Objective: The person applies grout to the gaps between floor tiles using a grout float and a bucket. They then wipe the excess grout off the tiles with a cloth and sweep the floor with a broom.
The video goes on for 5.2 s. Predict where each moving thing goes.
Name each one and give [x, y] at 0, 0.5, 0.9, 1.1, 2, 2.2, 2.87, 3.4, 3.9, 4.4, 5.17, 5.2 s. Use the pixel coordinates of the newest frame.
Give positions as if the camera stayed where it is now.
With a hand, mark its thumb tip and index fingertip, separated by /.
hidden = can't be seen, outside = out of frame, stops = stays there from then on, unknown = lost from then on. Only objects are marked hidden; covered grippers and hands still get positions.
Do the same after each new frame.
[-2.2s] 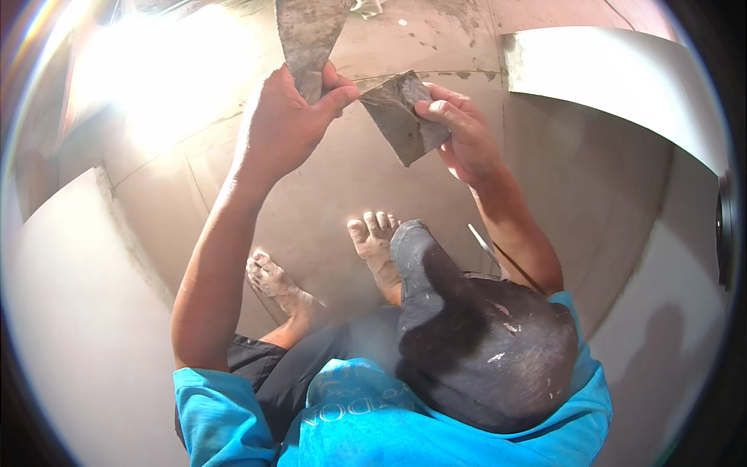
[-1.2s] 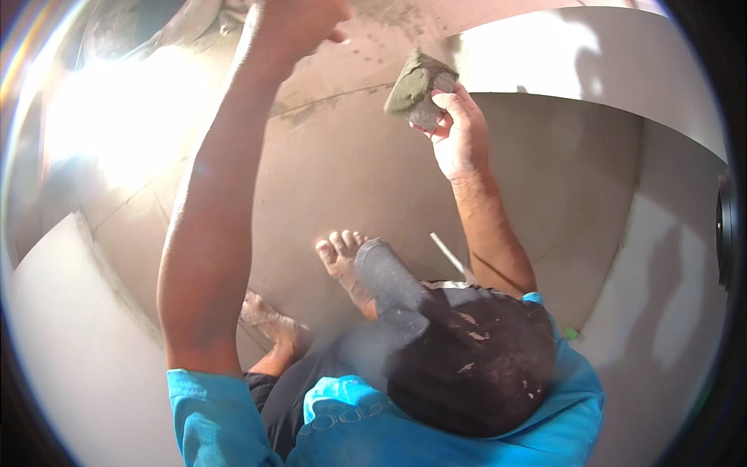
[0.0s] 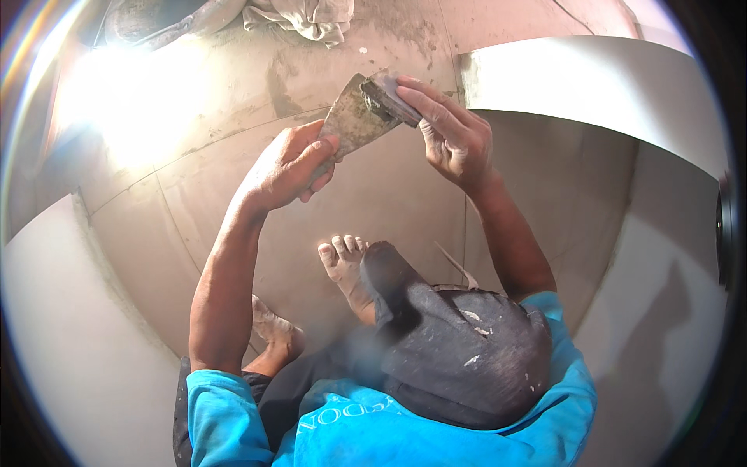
metal putty knife: [350, 124] [352, 113] [346, 110] [340, 111] [334, 119] [347, 114] [349, 121] [289, 108] [314, 125] [318, 117] [154, 128] [153, 131]
rectangular rubber grout float: [391, 100] [440, 77] [429, 76] [428, 77] [404, 74] [391, 76] [399, 86] [377, 121] [372, 130] [361, 132] outside outside
grout bucket: [169, 14] [169, 14] [169, 14] [169, 14] [169, 14] [169, 14] [169, 14] [169, 14] [169, 14] [169, 14] [199, 20] [196, 24]
left hand: [335, 136]/[331, 157] [336, 129]/[340, 150] [331, 122]/[343, 145] [325, 124]/[334, 146] [316, 132]/[321, 153] [334, 126]/[337, 150] [331, 137]/[347, 155] [280, 122]/[282, 86] [282, 133]/[308, 100] [310, 141]/[311, 94] [198, 89]/[182, 112] [205, 95]/[188, 117]
right hand: [427, 116]/[407, 91] [456, 98]/[466, 73] [447, 98]/[454, 66] [441, 106]/[456, 76] [427, 102]/[427, 70] [401, 116]/[400, 79] [417, 113]/[420, 88] [408, 127]/[397, 88] [403, 132]/[381, 98] [391, 131]/[366, 101] outside outside

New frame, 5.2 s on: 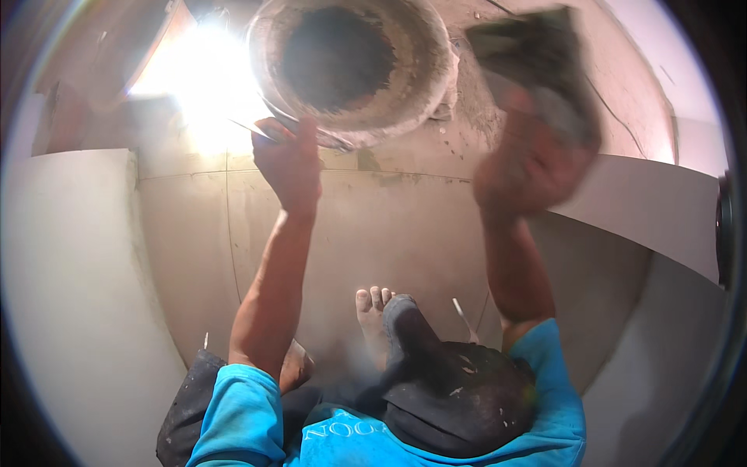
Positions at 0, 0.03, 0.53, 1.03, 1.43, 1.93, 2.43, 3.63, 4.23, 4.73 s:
metal putty knife: [257, 131] [256, 134] [280, 139] [280, 123] [278, 100] [235, 68] [155, 218] [145, 369] [141, 367] [146, 357]
rectangular rubber grout float: [531, 68] [478, 46] [408, 56] [370, 65] [350, 71] [465, 179] [459, 174] [457, 170] [441, 161] [407, 154]
grout bucket: [350, 64] [350, 68] [365, 85] [372, 85] [372, 79] [305, 76] stops
left hand: [310, 116]/[287, 129] [315, 124]/[292, 136] [336, 137]/[310, 139] [330, 121]/[306, 123] [314, 103]/[300, 110] [242, 93]/[246, 75] [208, 247]/[183, 219] [189, 387]/[177, 376] [192, 382]/[167, 368] [204, 378]/[169, 368]
right hand: [479, 81]/[505, 53] [443, 66]/[459, 35] [347, 70]/[346, 59] [336, 83]/[334, 66] [347, 69]/[343, 59] [472, 170]/[469, 162] [461, 190]/[458, 179] [459, 174]/[460, 164] [443, 172]/[449, 165] [416, 179]/[411, 161]

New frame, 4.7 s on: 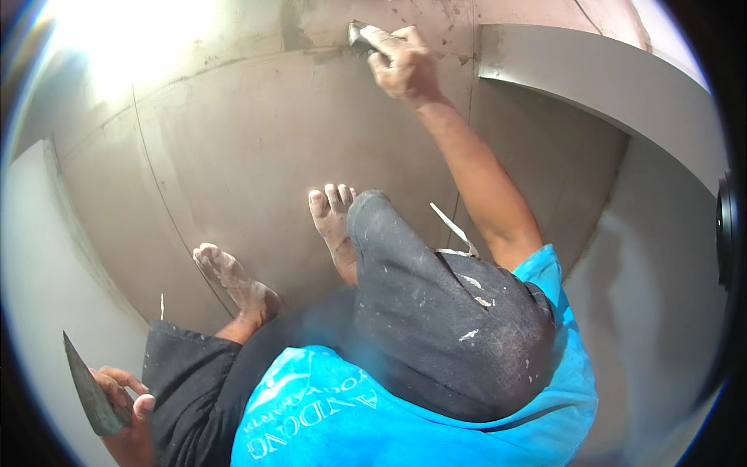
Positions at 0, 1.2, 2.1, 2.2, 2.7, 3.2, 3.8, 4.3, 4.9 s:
metal putty knife: [92, 395] [86, 404] [78, 402] [77, 410] [84, 399] [82, 400] [66, 372] [28, 216] hidden
rectangular rubber grout float: [362, 36] [358, 67] [411, 38] [419, 29] [404, 51] [417, 12] [349, 30] hidden outside
left hand: [150, 396]/[118, 392] [144, 404]/[112, 385] [144, 404]/[118, 408] [140, 408]/[110, 396] [137, 411]/[108, 404] [130, 406]/[103, 401] [103, 375]/[84, 359] outside outside/[127, 10]
right hand: [376, 66]/[368, 43] [370, 89]/[361, 71] [422, 50]/[419, 45] [417, 35]/[421, 39] [430, 51]/[423, 38] [418, 28]/[413, 13] [357, 44]/[360, 36] unknown

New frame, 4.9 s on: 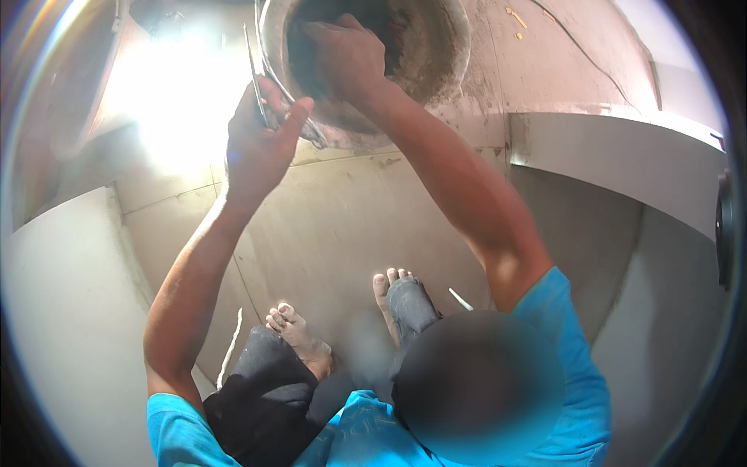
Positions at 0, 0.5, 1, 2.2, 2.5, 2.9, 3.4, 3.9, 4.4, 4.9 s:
metal putty knife: [257, 88] [234, 47] [203, 123] [227, 416] [231, 420] [238, 416] [256, 435] [265, 436] [264, 440] [250, 429]
rectangular rubber grout float: [306, 47] [366, 49] [470, 154] [445, 152] [437, 165] [424, 159] [370, 166] [413, 150] [342, 157] [372, 138]
grout bucket: [364, 49] [334, 46] [319, 99] stops
left hand: [301, 103]/[276, 112] [277, 82]/[264, 85] [223, 121]/[226, 113] [252, 416]/[238, 393] [250, 416]/[238, 396] [248, 419]/[238, 396] [246, 427]/[234, 403] [241, 426]/[241, 405] [248, 432]/[234, 423] [225, 425]/[216, 416]
right hand: [317, 55]/[307, 36] [381, 54]/[374, 39] [469, 161]/[473, 148] [456, 154]/[457, 144] [449, 177]/[445, 161] [428, 163]/[428, 153] [380, 179]/[371, 164] [412, 156]/[417, 149] [353, 181]/[348, 168] [373, 146]/[381, 144]

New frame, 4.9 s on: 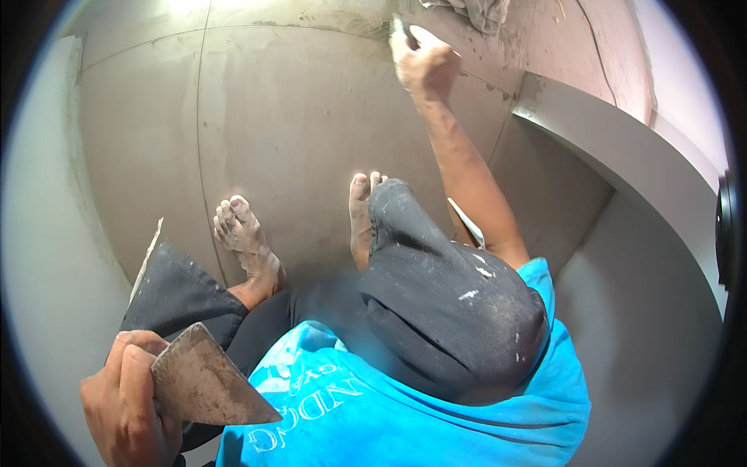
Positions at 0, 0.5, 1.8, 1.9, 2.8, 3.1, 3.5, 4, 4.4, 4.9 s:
metal putty knife: [203, 383] [101, 162] [130, 173] [129, 171] [133, 169] [131, 170] [126, 171] [127, 175] [125, 175] [120, 175]
rectangular rubber grout float: [403, 32] [353, 20] [388, 53] [327, 36] [204, 53] [255, 37] [400, 41] [376, 33] [411, 37] [421, 46]
left hand: [164, 379]/[150, 367] [132, 157]/[123, 178] [151, 167]/[147, 181] [151, 167]/[147, 180] [153, 171]/[149, 183] [151, 167]/[148, 180] [147, 167]/[144, 181] [146, 169]/[143, 184] [145, 168]/[139, 181] [141, 168]/[136, 181]
right hand: [403, 38]/[407, 41] [363, 40]/[364, 24] [383, 57]/[386, 66] [328, 39]/[339, 52] [222, 51]/[228, 56] [290, 17]/[268, 28] [408, 59]/[404, 39] [375, 40]/[380, 38] [413, 48]/[416, 39] [414, 50]/[421, 51]

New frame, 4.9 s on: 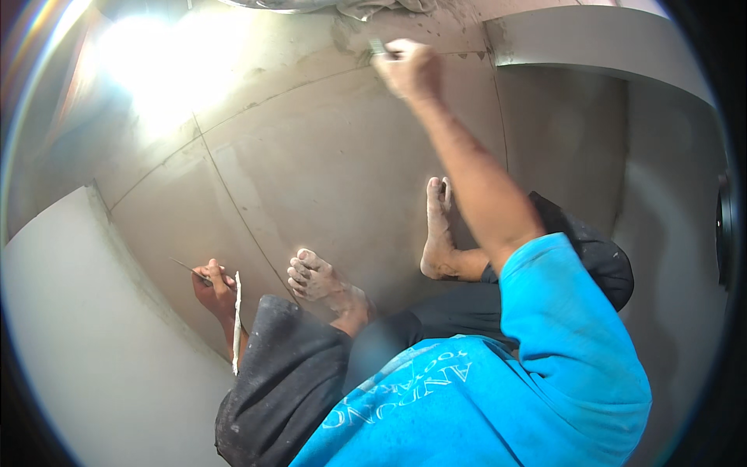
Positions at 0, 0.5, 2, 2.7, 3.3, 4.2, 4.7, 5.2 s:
metal putty knife: [196, 274] [198, 273] [207, 264] [200, 267] [196, 269] stops
rectangular rubber grout float: [382, 50] [463, 57] [159, 189] [361, 79] [323, 80] [339, 80] [368, 85] [321, 74]
right hand: [378, 57]/[385, 53] [458, 48]/[467, 52] [171, 176]/[166, 179] [386, 72]/[362, 75] [334, 90]/[336, 78] [358, 72]/[339, 75] [390, 95]/[386, 82] [332, 90]/[334, 76]

